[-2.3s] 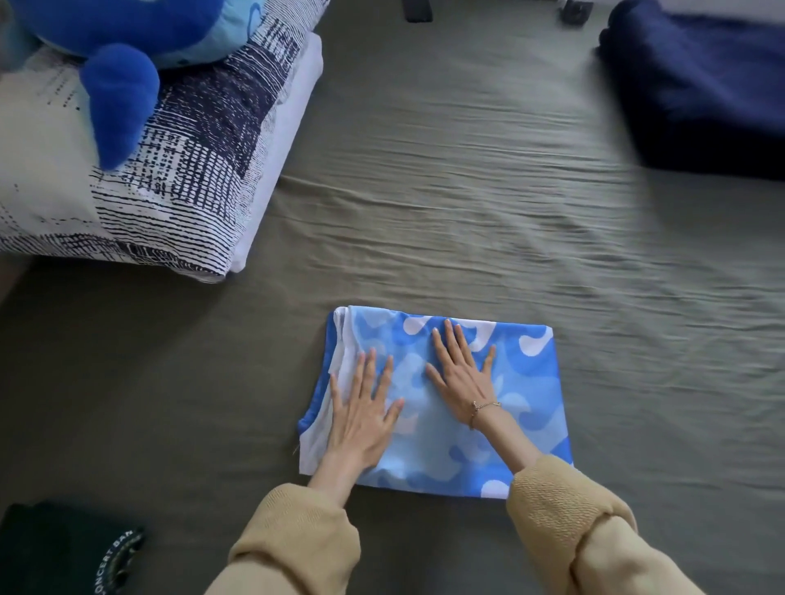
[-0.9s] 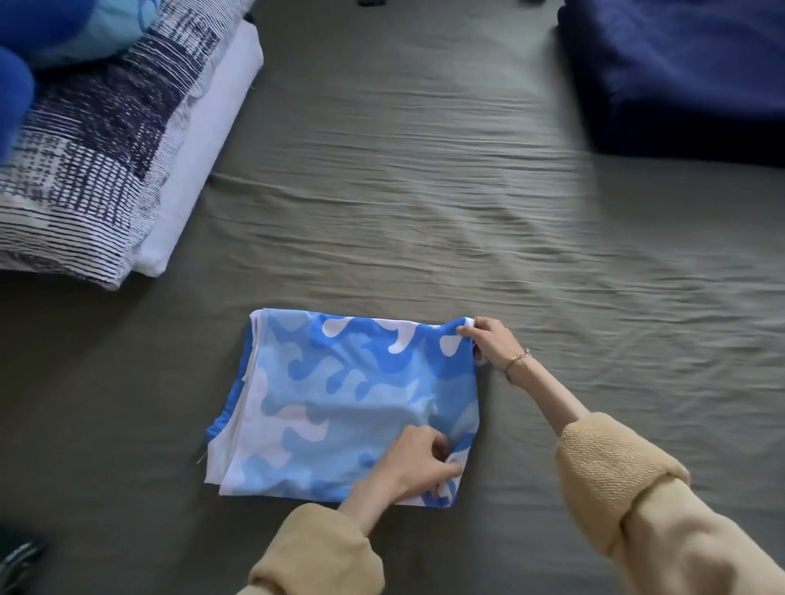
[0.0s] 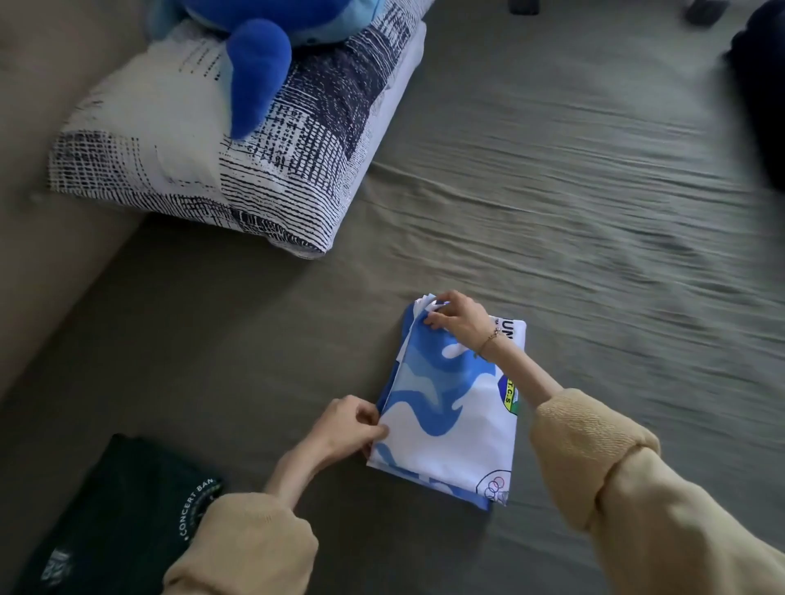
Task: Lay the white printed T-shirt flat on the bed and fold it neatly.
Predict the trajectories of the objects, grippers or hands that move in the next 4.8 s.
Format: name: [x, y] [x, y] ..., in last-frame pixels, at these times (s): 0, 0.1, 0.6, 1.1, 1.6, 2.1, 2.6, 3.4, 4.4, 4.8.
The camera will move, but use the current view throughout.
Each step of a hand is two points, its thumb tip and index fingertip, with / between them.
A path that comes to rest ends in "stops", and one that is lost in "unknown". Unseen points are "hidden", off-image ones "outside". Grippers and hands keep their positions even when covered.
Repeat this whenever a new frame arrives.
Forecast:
white and blue printed T-shirt: [449, 402] [450, 404] [454, 399] [453, 383] [427, 450] [419, 540] [419, 542] [203, 567] [175, 525] [147, 542]
left hand: [385, 428]/[378, 437] [389, 428]/[378, 432] [437, 346]/[408, 349] [430, 335]/[433, 335] [387, 490]/[400, 486] outside outside/[320, 577] outside [27, 547]/[48, 549] [95, 495]/[100, 465]
right hand: [434, 317]/[433, 307] [441, 319]/[442, 302] [503, 341]/[519, 348] [500, 342]/[495, 331] [499, 540]/[466, 509] outside [467, 579]/[473, 577] outside/[189, 581] [163, 525]/[193, 511] [249, 507]/[234, 519]

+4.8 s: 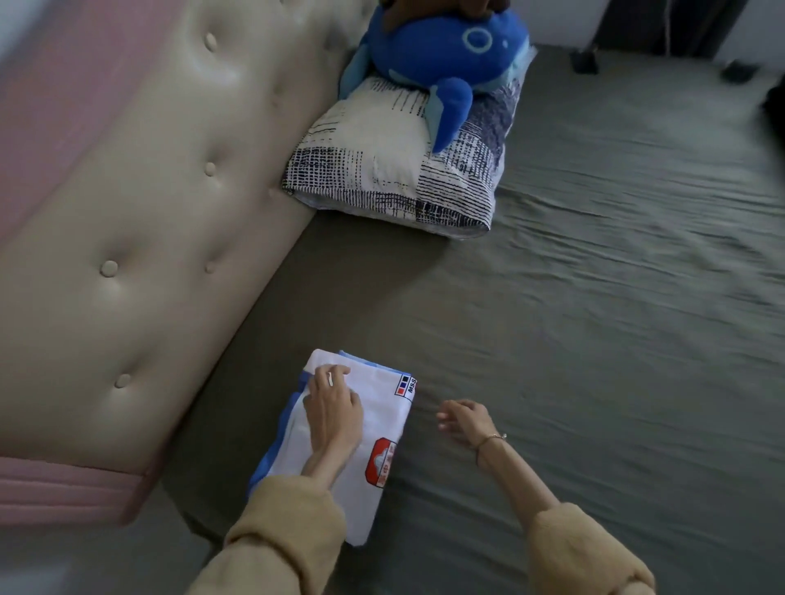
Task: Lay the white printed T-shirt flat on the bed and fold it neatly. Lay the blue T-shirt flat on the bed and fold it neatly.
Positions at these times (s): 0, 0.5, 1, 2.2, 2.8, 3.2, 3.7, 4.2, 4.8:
white and blue printed T-shirt: [348, 442] [347, 407] stops
royal blue T-shirt: hidden outside outside outside outside [760, 462] [734, 466] outside outside
left hand: [348, 383]/[346, 366] [645, 401]/[637, 381] outside outside outside [683, 401]/[657, 402] [759, 447]/[708, 382] outside outside
right hand: [444, 405]/[441, 408] [732, 437]/[728, 428] outside outside outside outside outside outside outside

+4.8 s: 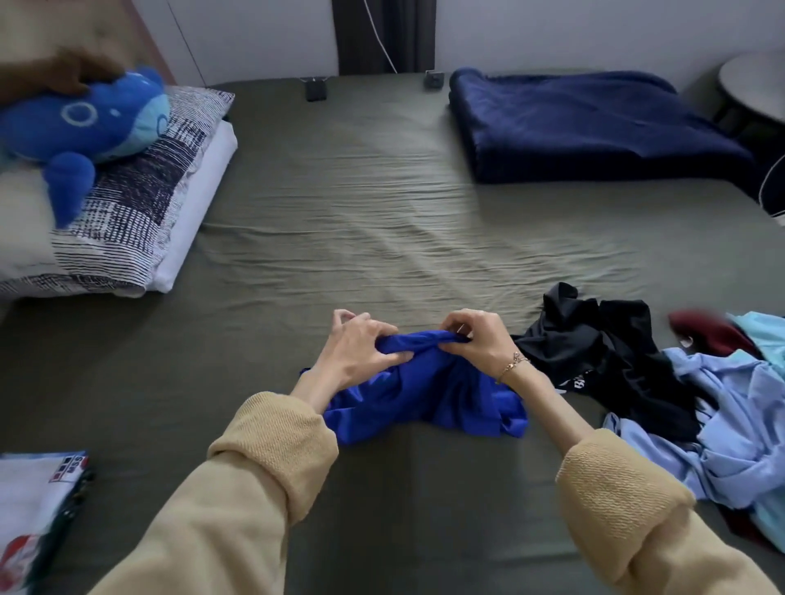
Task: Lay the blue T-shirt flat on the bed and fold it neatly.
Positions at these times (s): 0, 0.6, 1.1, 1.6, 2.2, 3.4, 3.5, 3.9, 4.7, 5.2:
royal blue T-shirt: [423, 386] [389, 314] [398, 397] [396, 409] [367, 378] [387, 273] [382, 280] [356, 227] [355, 360] [358, 386]
left hand: [413, 345]/[399, 340] [307, 273]/[316, 252] [327, 466]/[338, 451] [321, 466]/[325, 470] [410, 367]/[419, 373] [248, 203]/[255, 190] [242, 225]/[253, 215] [208, 146]/[233, 142] [259, 455]/[256, 446] [261, 492]/[205, 500]
right hand: [441, 346]/[442, 337] [507, 264]/[497, 242] [517, 443]/[512, 420] [494, 470]/[492, 459] [443, 365]/[460, 364] [503, 263]/[504, 268] [483, 267]/[476, 276] [454, 168]/[434, 159] [489, 421]/[469, 397] [508, 463]/[500, 451]

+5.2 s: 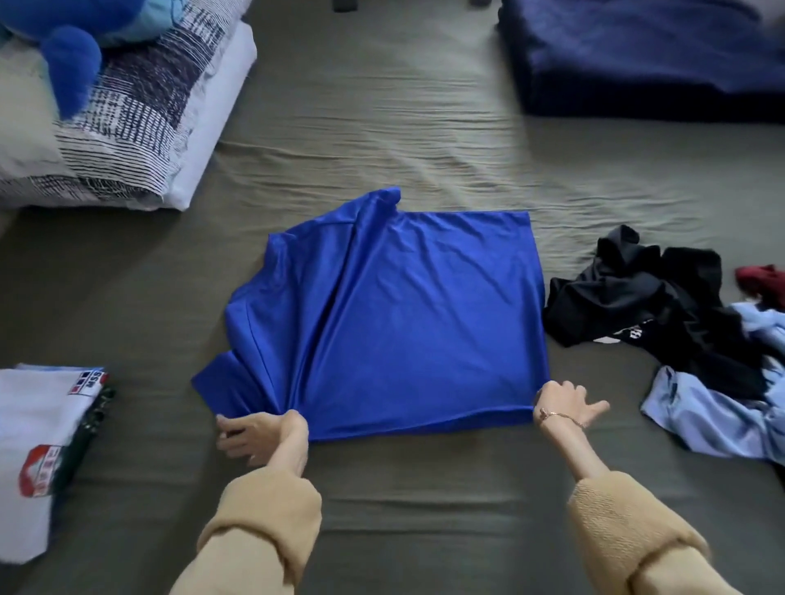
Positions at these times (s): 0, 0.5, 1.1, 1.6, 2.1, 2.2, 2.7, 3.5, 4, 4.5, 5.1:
royal blue T-shirt: [392, 321] [399, 323] [399, 323] [399, 323] [399, 323] [399, 323] [398, 329] [423, 334] [413, 333] [419, 345] [429, 367]
black T-shirt with white print: [656, 313] [656, 313] [712, 291] outside [758, 314] stops
left hand: [289, 420]/[231, 425] [382, 394]/[368, 362] [584, 332]/[583, 292] [747, 352]/[761, 330] [615, 336]/[617, 326] [582, 341]/[578, 335] [555, 354]/[532, 358] [579, 378]/[587, 383] [485, 395]/[478, 381] [442, 463]/[456, 452] [328, 420]/[329, 401]
right hand: [551, 408]/[541, 397] [575, 367]/[578, 342] [652, 314]/[631, 296] outside [695, 318]/[678, 303] [637, 325]/[620, 318] [536, 393]/[546, 384] [582, 456]/[607, 450] [569, 438]/[587, 423] [592, 458]/[610, 438] [486, 440]/[482, 425]

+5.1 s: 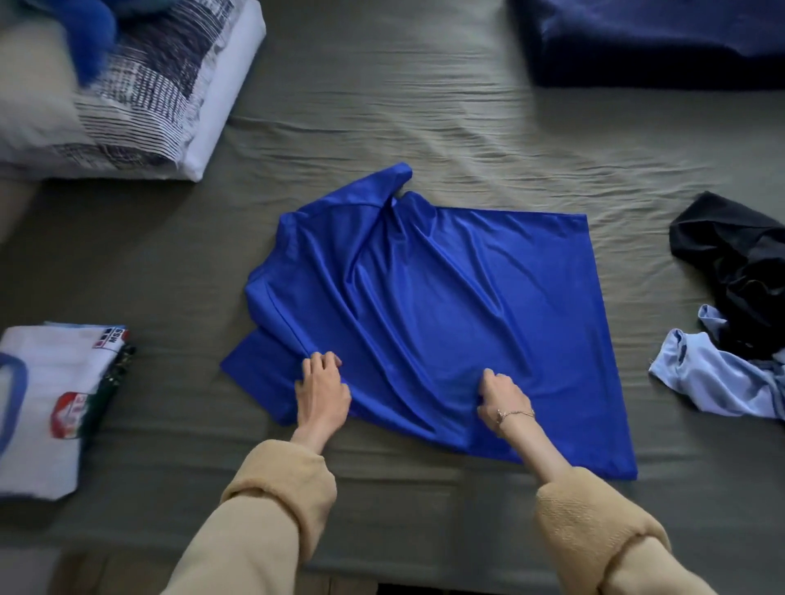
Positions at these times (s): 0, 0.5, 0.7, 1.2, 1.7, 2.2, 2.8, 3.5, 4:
royal blue T-shirt: [435, 329] [423, 334] [415, 329] [397, 338] [402, 346] [401, 345] [412, 341] [407, 299] [371, 282]
left hand: [337, 377]/[338, 360] [255, 359]/[231, 342] [251, 346]/[243, 345] [216, 445]/[212, 442] [227, 434]/[216, 407] [283, 471]/[287, 461] [274, 341]/[277, 333] [312, 235]/[294, 232] [281, 213]/[285, 221]
right hand: [491, 399]/[488, 386] [304, 394]/[310, 363] [280, 408]/[284, 361] [272, 448]/[266, 439] [319, 466]/[310, 440] [328, 452]/[326, 434] [352, 351]/[343, 338] [355, 207]/[376, 192] [323, 182]/[326, 176]

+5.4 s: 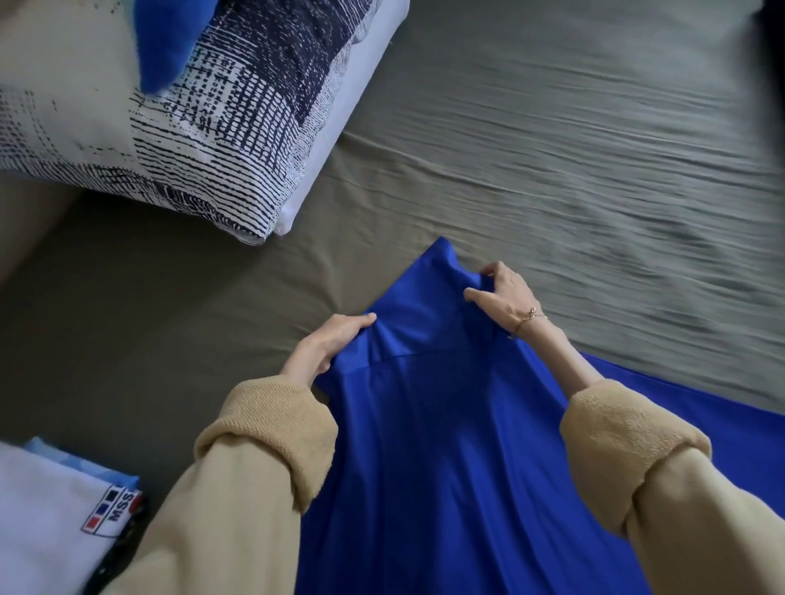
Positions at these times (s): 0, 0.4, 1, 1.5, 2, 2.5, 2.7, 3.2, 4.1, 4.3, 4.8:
royal blue T-shirt: [491, 472] [513, 508] [507, 527] outside outside outside outside outside outside outside outside
left hand: [377, 317]/[379, 331] [327, 340]/[332, 357] [289, 487]/[286, 477] [283, 584]/[260, 572] outside outside outside outside outside outside outside
right hand: [466, 292]/[480, 274] [463, 353]/[483, 314] [317, 431]/[319, 380] outside/[300, 588] outside outside outside outside outside outside outside

